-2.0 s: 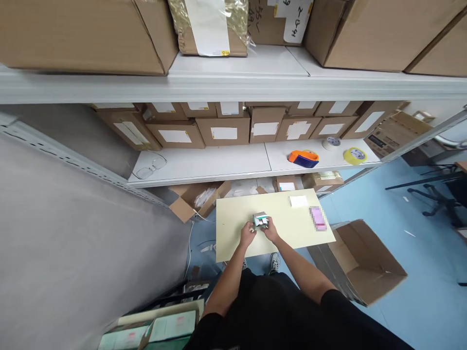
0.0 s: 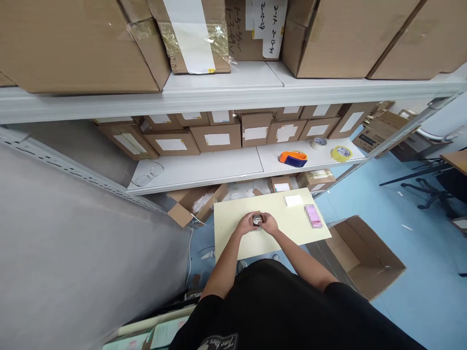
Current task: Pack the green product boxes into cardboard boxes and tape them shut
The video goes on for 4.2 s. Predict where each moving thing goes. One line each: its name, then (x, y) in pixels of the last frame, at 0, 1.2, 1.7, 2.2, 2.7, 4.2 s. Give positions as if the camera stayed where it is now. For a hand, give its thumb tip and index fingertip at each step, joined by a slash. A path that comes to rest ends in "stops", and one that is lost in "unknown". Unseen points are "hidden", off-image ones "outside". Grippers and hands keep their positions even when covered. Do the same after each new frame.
green product box: (257, 223) (264, 230) (264, 230) (264, 230) (264, 230) (259, 222)
pink tumbler: (257, 220) (265, 205) (265, 201) (266, 195) (265, 194) (260, 217)
left hand: (258, 230)/(257, 213) (270, 212)/(255, 190) (269, 195)/(254, 173) (270, 188)/(251, 167) (270, 188)/(258, 167) (263, 220)/(262, 212)
right hand: (261, 223)/(260, 216) (264, 194)/(271, 188) (268, 216)/(271, 182) (268, 213)/(274, 182) (267, 214)/(275, 181) (264, 217)/(264, 224)

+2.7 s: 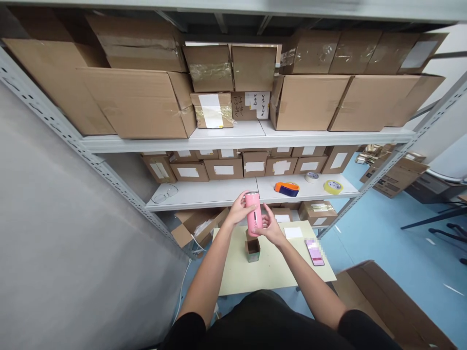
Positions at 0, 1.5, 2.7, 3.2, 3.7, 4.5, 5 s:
green product box: (252, 250) (254, 248) (252, 250) (253, 249) (225, 235) stops
pink tumbler: (254, 213) (254, 241) hidden hidden hidden hidden hidden
left hand: (257, 206)/(250, 190) (257, 245)/(257, 237) (250, 255)/(251, 245) (250, 252)/(250, 244) (226, 236)/(222, 229) (241, 221)/(243, 216) (255, 231)/(257, 227)
right hand: (254, 230)/(264, 203) (259, 243)/(260, 252) (256, 251)/(257, 245) (256, 252)/(257, 247) (228, 236)/(228, 234) (276, 216)/(275, 209) (286, 192)/(286, 186)

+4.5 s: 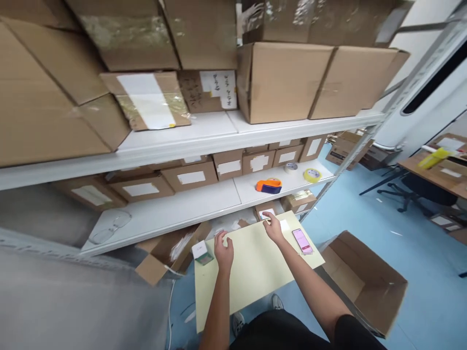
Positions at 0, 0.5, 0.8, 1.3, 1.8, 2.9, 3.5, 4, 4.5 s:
orange and blue tape dispenser: (269, 186) (267, 185) (264, 192) (276, 240) (288, 252) stops
left hand: (227, 239)/(227, 232) (246, 248)/(246, 242) (247, 259)/(246, 253) (255, 277)/(255, 271) (249, 308)/(250, 298) unknown
right hand: (265, 222)/(262, 213) (270, 191)/(269, 185) (268, 199)/(267, 193) (281, 248)/(278, 237) (292, 259)/(288, 251) outside unknown

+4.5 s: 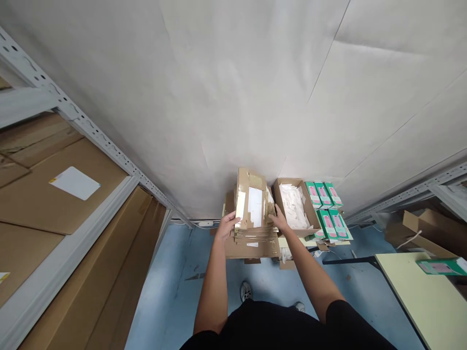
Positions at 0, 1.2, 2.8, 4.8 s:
small cardboard box with white label: (252, 200) (447, 241) outside outside
left hand: (242, 219)/(243, 212) (411, 246)/(401, 221) outside (462, 290)/(461, 285)
right hand: (268, 215)/(272, 202) outside outside unknown

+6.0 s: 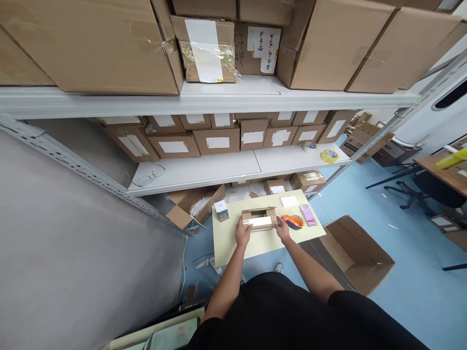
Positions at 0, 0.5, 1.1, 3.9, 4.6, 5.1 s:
orange and blue tape dispenser: (293, 222) (293, 222) (293, 222) (272, 213) stops
left hand: (250, 224)/(242, 218) (252, 230)/(245, 224) (252, 228)/(246, 223) (254, 214)/(249, 211) (263, 202)/(262, 202) (259, 204)/(258, 204)

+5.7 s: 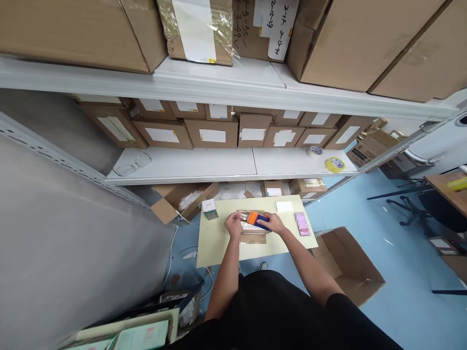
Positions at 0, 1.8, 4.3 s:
orange and blue tape dispenser: (258, 220) (260, 220) (289, 228)
right hand: (259, 220)/(263, 221) (257, 221)/(265, 221) (265, 228)/(266, 221)

